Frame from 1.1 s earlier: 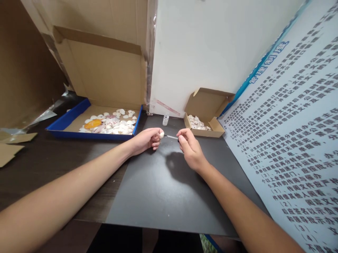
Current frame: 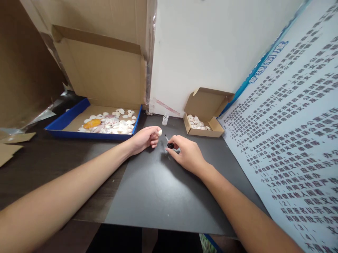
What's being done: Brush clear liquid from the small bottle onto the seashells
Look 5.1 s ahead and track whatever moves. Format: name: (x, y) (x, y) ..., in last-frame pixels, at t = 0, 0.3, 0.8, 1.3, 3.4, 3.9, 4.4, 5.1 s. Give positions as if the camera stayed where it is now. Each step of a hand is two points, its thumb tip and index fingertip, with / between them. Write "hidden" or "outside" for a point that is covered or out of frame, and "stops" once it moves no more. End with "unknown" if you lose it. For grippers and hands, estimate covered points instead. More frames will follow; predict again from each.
black-capped applicator brush: (169, 143) (167, 144) (165, 145) (160, 141) (167, 140) (167, 140) (166, 141) (167, 138)
left hand: (160, 136)/(157, 135) (160, 135)/(159, 135) (161, 136)/(160, 134) (158, 133)/(158, 131) (125, 127)/(127, 130) (125, 131)/(124, 130) (127, 131)/(123, 129) (148, 117)/(143, 120)
right hand: (169, 149)/(170, 147) (166, 150)/(167, 148) (164, 152)/(166, 149) (159, 148)/(159, 146) (166, 143)/(166, 140) (166, 144)/(166, 141) (165, 145)/(166, 141) (167, 141)/(166, 138)

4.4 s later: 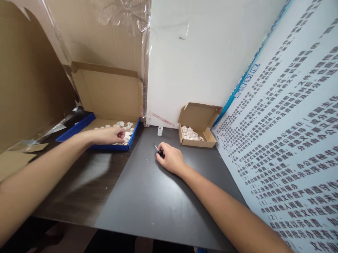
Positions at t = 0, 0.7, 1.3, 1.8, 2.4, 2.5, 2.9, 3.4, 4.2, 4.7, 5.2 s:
black-capped applicator brush: (160, 151) (160, 148) (168, 141) (169, 139) (167, 141) (167, 143) (163, 146) (165, 143) (169, 141) (171, 140) (170, 143)
small clear glass bottle: (160, 131) (160, 131) (160, 131) (160, 131) (159, 138) (157, 142) (155, 141) (157, 140) (157, 144) (158, 145) (160, 147)
left hand: (124, 142)/(120, 140) (142, 130)/(138, 132) (155, 130)/(154, 130) (157, 131)/(156, 131) (161, 142)/(159, 141) (159, 144)/(159, 143) (155, 143)/(159, 140) (158, 145)/(157, 146) (160, 148)/(153, 149) (161, 150)/(155, 150) (161, 153)/(156, 151)
right hand: (158, 155)/(159, 151) (159, 151)/(159, 148) (166, 142)/(167, 141) (167, 141)/(168, 139) (166, 143)/(167, 143) (165, 145)/(166, 145) (164, 147)/(162, 150) (166, 145)/(164, 146) (168, 143)/(168, 140) (170, 141)/(170, 138) (169, 144)/(167, 140)

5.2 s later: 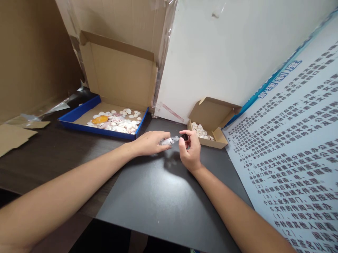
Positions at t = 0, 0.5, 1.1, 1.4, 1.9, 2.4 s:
small clear glass bottle: (170, 141) (169, 142) (168, 140) (168, 139) (166, 132) (165, 131)
left hand: (170, 147)/(165, 145) (170, 148)/(164, 145) (169, 146)/(165, 142) (170, 145)/(164, 142) (168, 139)/(162, 138) (168, 137)/(161, 137)

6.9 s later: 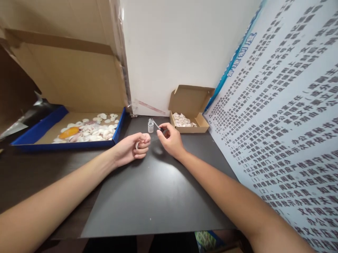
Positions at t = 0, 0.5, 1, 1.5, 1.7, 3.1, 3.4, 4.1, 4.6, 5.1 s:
black-capped applicator brush: (158, 126) (156, 129) (155, 139) (157, 139) (157, 138) (157, 139) (159, 137) (157, 138) (160, 135) (157, 138)
small white seashell: (137, 145) (138, 143) (139, 141) (146, 141) (146, 140) (145, 138) (145, 139) (143, 138) (145, 138) (146, 138)
left hand: (149, 140)/(143, 142) (144, 138)/(136, 141) (140, 143)/(143, 139) (148, 142)/(148, 137) (149, 141)/(147, 136) (147, 138)/(143, 135) (147, 139)/(143, 136) (148, 142)/(145, 135) (150, 140)/(148, 133) (150, 139)/(146, 133)
right hand: (158, 132)/(159, 130) (155, 134)/(156, 132) (159, 140)/(156, 138) (159, 139)/(158, 139) (160, 139)/(159, 140) (160, 139)/(160, 141) (161, 137)/(161, 139) (160, 138)/(160, 139) (162, 136)/(163, 138) (159, 139)/(159, 140)

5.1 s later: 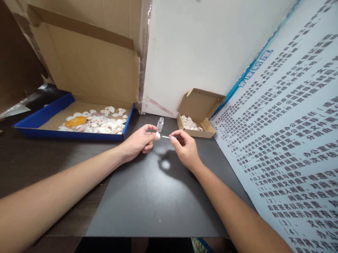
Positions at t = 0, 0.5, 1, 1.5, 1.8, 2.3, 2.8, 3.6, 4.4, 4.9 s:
left hand: (162, 136)/(157, 131) (161, 137)/(155, 131) (160, 135)/(156, 131) (160, 138)/(157, 132) (159, 139)/(157, 133) (159, 138)/(156, 132) (154, 141)/(157, 134) (156, 141)/(157, 134) (155, 142)/(157, 134) (157, 139)/(156, 133)

